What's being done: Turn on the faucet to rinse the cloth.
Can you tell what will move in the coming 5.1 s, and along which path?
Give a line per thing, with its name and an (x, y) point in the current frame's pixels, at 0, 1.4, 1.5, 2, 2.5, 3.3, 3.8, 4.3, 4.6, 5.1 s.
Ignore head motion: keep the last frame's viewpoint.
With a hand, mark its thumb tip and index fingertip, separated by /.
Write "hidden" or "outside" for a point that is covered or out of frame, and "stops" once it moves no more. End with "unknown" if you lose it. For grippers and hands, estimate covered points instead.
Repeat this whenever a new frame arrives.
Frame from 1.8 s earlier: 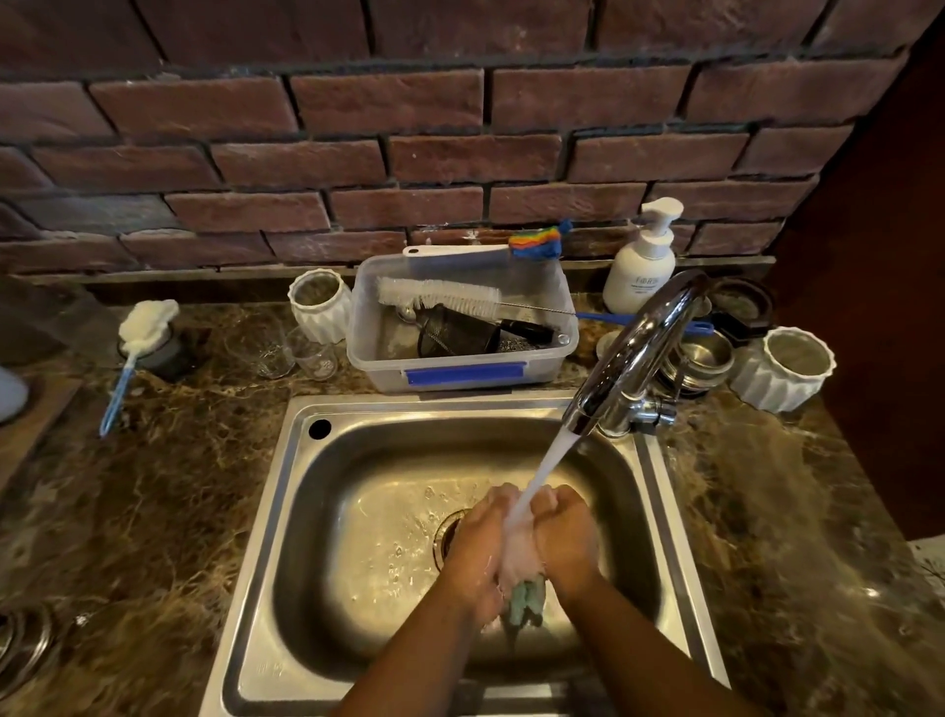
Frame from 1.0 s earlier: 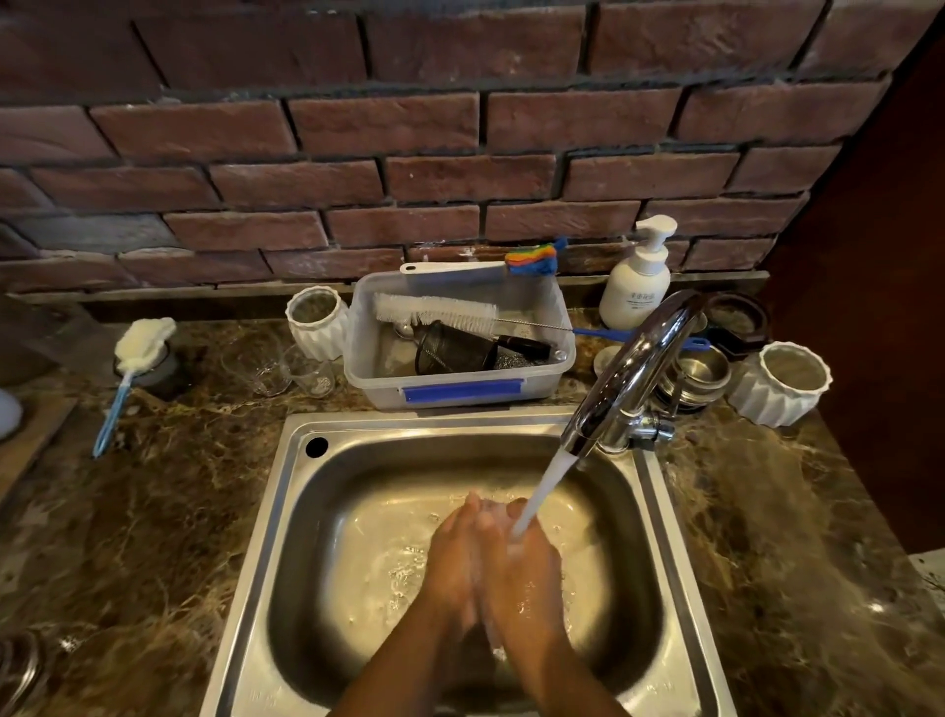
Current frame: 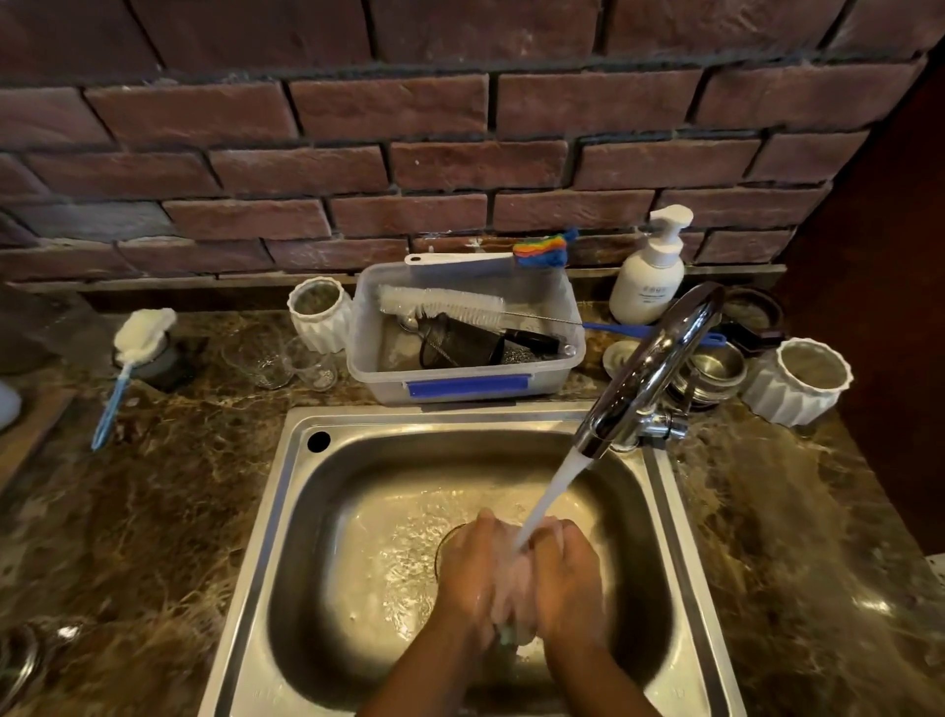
pink and green cloth: (512, 584) (525, 596) (528, 590) (536, 583) (518, 602) (508, 577) (505, 571) (521, 576) (516, 573) (507, 567)
left hand: (497, 517)/(523, 547) (519, 521)/(545, 535) (518, 522)/(541, 534) (536, 515)/(559, 536) (513, 523)/(543, 540) (490, 502)/(513, 529) (477, 506)/(502, 526) (498, 506)/(524, 523) (501, 512)/(526, 525) (526, 500)/(541, 528)
right hand: (541, 522)/(523, 541) (525, 522)/(517, 547) (548, 525)/(536, 546) (552, 513)/(533, 529) (508, 523)/(507, 537) (532, 518)/(517, 539) (547, 513)/(527, 528) (548, 506)/(535, 526) (493, 504)/(486, 544) (498, 501)/(486, 530)

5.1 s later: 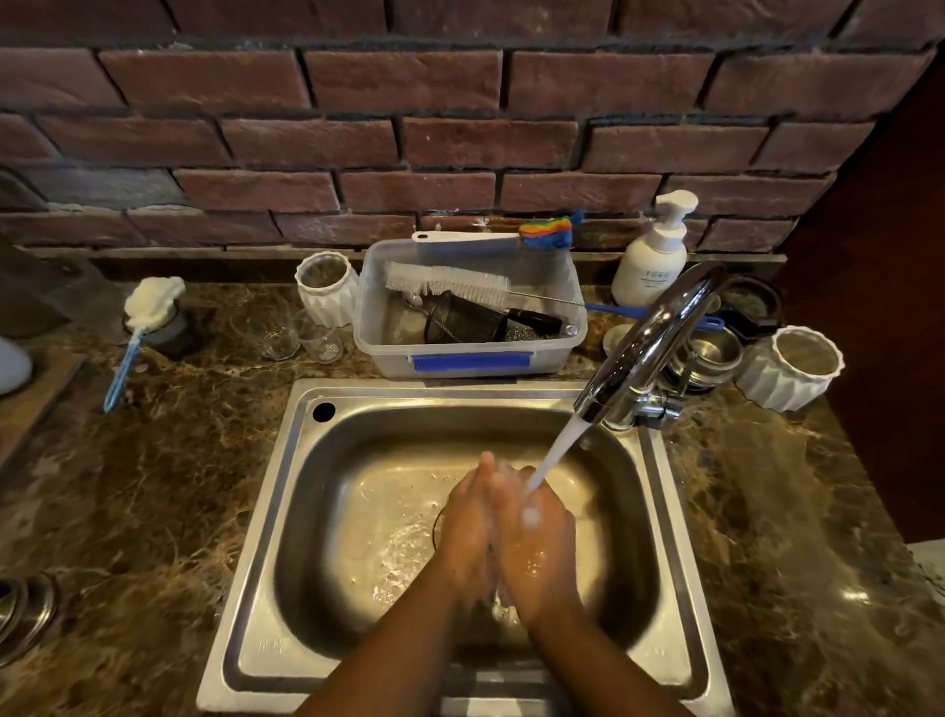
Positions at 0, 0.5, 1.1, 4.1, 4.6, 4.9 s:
pink and green cloth: (505, 533) (497, 528) (500, 536) hidden (494, 522) (517, 558)
left hand: (524, 470)/(538, 498) (480, 465)/(497, 492) (490, 467)/(515, 492) (486, 466)/(507, 486) (473, 456)/(500, 484) (514, 486)/(538, 499)
right hand: (499, 468)/(486, 495) (513, 463)/(504, 482) (514, 487)/(504, 501) (488, 482)/(479, 496) (511, 482)/(498, 494) (518, 479)/(515, 495)

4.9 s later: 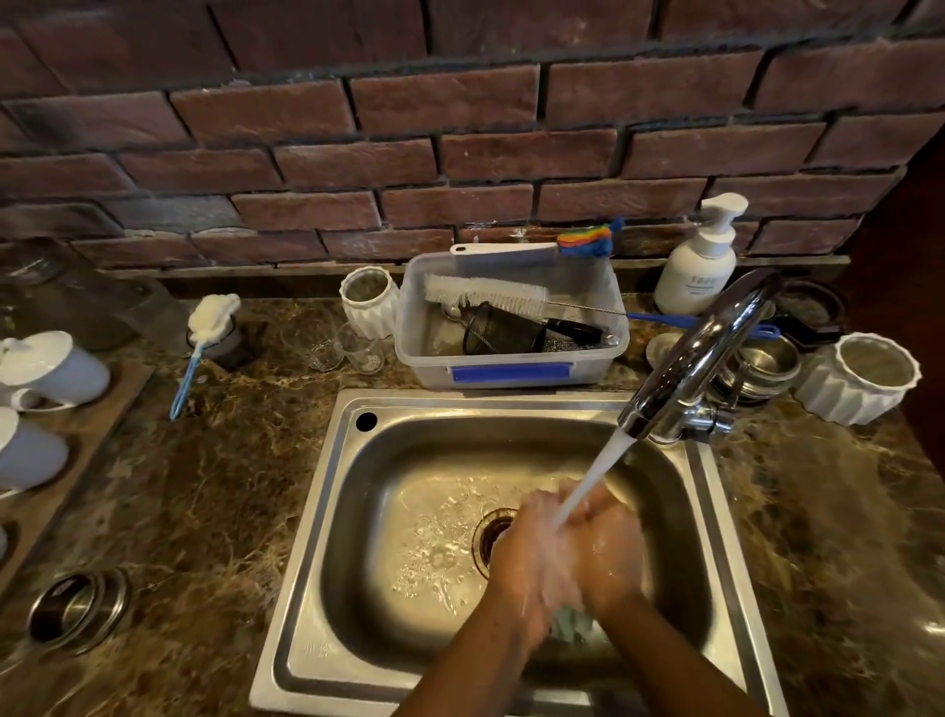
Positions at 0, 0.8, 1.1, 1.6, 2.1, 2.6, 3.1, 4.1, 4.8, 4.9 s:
pink and green cloth: (558, 574) (539, 539) (556, 571) (552, 559) (547, 547) (543, 535) (552, 553) (559, 565) (558, 563) (542, 551)
left hand: (555, 499)/(580, 513) (526, 473)/(541, 496) (568, 489)/(579, 519) unknown
right hand: (559, 492)/(555, 509) (575, 496)/(561, 517) (556, 489)/(557, 514) (538, 486)/(538, 512) (530, 483)/(517, 528) (555, 493)/(541, 521) (588, 492)/(567, 517) (559, 506)/(555, 520) (580, 506)/(561, 529) (566, 514)/(552, 544)

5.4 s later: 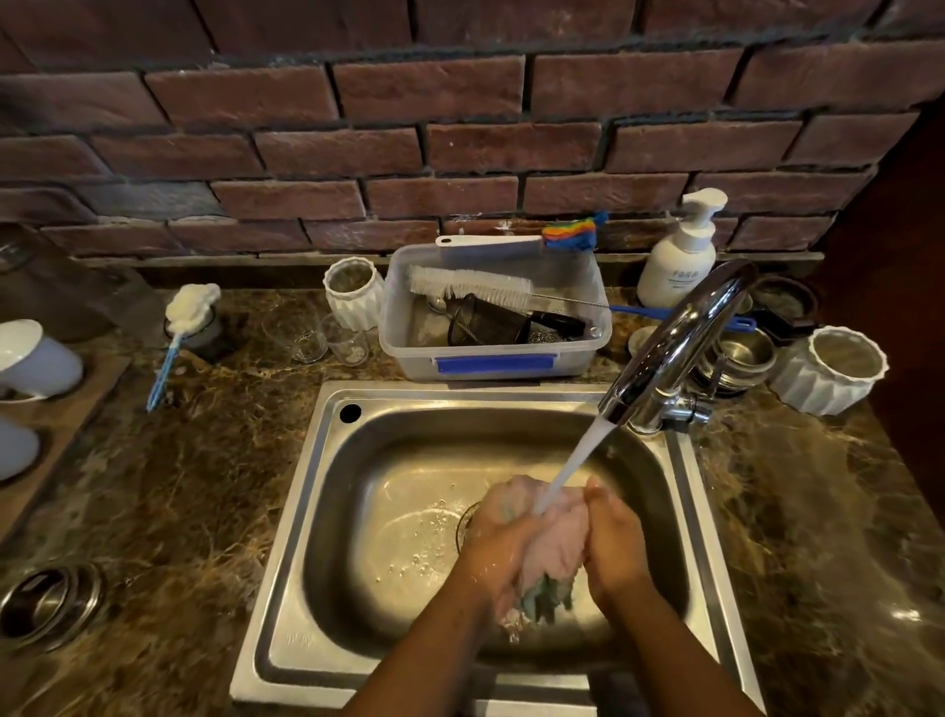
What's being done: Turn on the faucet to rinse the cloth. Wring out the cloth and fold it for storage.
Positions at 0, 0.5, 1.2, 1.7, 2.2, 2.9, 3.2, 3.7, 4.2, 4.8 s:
pink and green cloth: (549, 544) (541, 527) (559, 519) (556, 519) (550, 512) (519, 521) (507, 555) (446, 525) (443, 491) (435, 499)
chrome faucet handle: (701, 408) (701, 408) (701, 408) (709, 394) (692, 391) (702, 405) stops
left hand: (561, 507)/(549, 495) (520, 473)/(530, 469) (553, 474)/(550, 484) (543, 475)/(544, 487) (539, 467)/(545, 475) (514, 507)/(507, 463) (507, 544)/(497, 472) (409, 507)/(416, 460) (392, 508)/(414, 454) (364, 419)/(401, 460)
right hand: (584, 483)/(558, 503) (558, 486)/(564, 483) (665, 432)/(663, 432) (733, 359)/(691, 370) (724, 357)/(680, 380) (601, 456)/(580, 458) (560, 479)/(472, 498) (485, 495)/(476, 481) (487, 504)/(469, 453) (521, 435)/(488, 486)

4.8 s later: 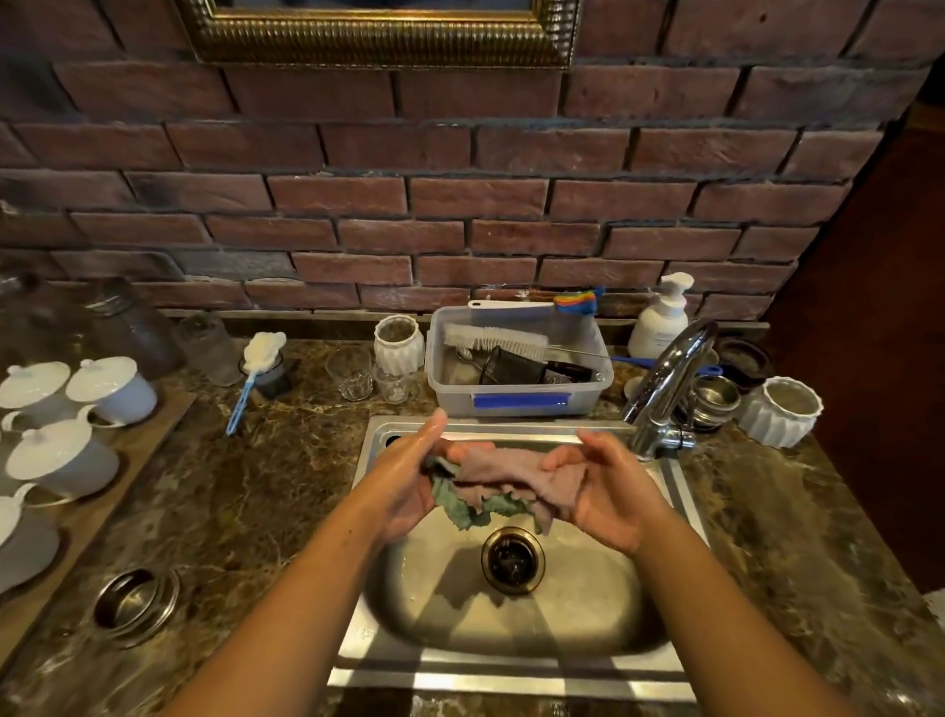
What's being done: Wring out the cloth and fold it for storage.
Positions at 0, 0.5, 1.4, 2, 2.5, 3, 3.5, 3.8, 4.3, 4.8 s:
pink and green cloth: (505, 482) (510, 498) (514, 466) (506, 493) (524, 440) (510, 432) (515, 405) (506, 409) (500, 410) (496, 431)
left hand: (453, 422)/(478, 454) (479, 514)/(502, 475) (494, 422)/(509, 398) (515, 451)/(519, 429) (532, 381)/(538, 369) (524, 379)/(531, 391) (524, 398)/(522, 413) (525, 365)/(528, 378) (513, 341)/(538, 357) (502, 386)/(496, 402)
right hand: (564, 436)/(546, 468) (541, 491)/(520, 462) (505, 481)/(486, 480) (477, 501)/(471, 509) (520, 431)/(476, 440) (496, 446)/(509, 483) (495, 469)/(511, 497) (497, 442)/(507, 473) (502, 421)/(514, 466) (487, 446)/(502, 488)

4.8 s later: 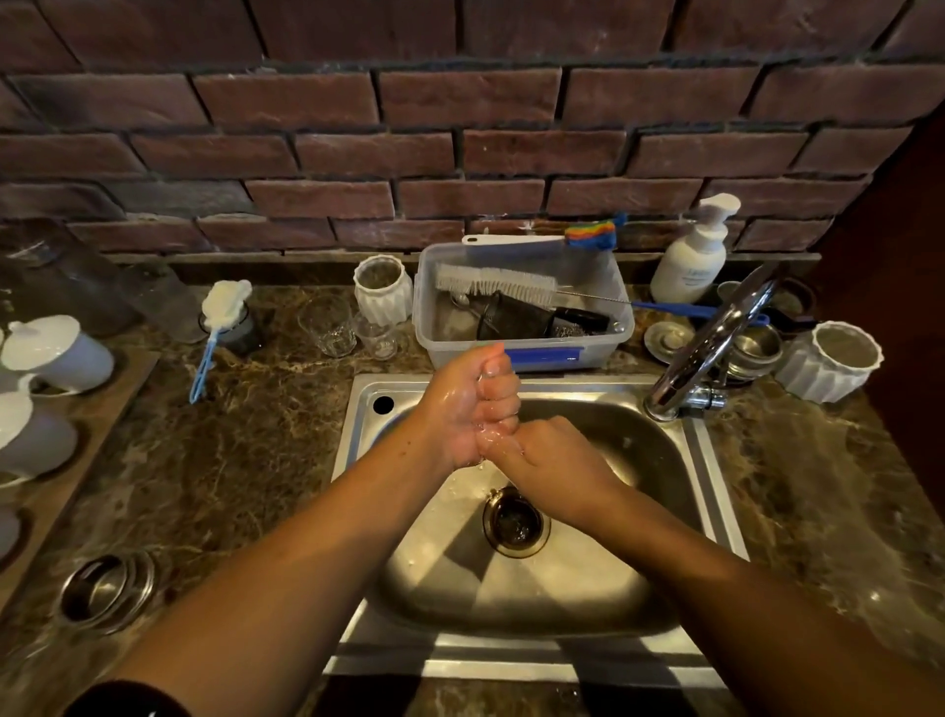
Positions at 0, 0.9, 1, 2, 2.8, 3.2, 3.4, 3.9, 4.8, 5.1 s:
pink and green cloth: (490, 429) (473, 518) (478, 550) (452, 692) outside outside outside (505, 703) outside outside
left hand: (501, 351)/(493, 377) (422, 455)/(485, 416) (441, 509)/(515, 480) (478, 647)/(483, 555) outside/(530, 611) outside/(510, 628) outside/(492, 623) (459, 671)/(480, 612) outside/(496, 653) outside
right hand: (482, 429)/(501, 477) (486, 588)/(483, 573) (466, 629)/(485, 579) outside outside (566, 687)/outside (582, 662)/(547, 705) (547, 649)/(544, 590) outside/(494, 665) outside

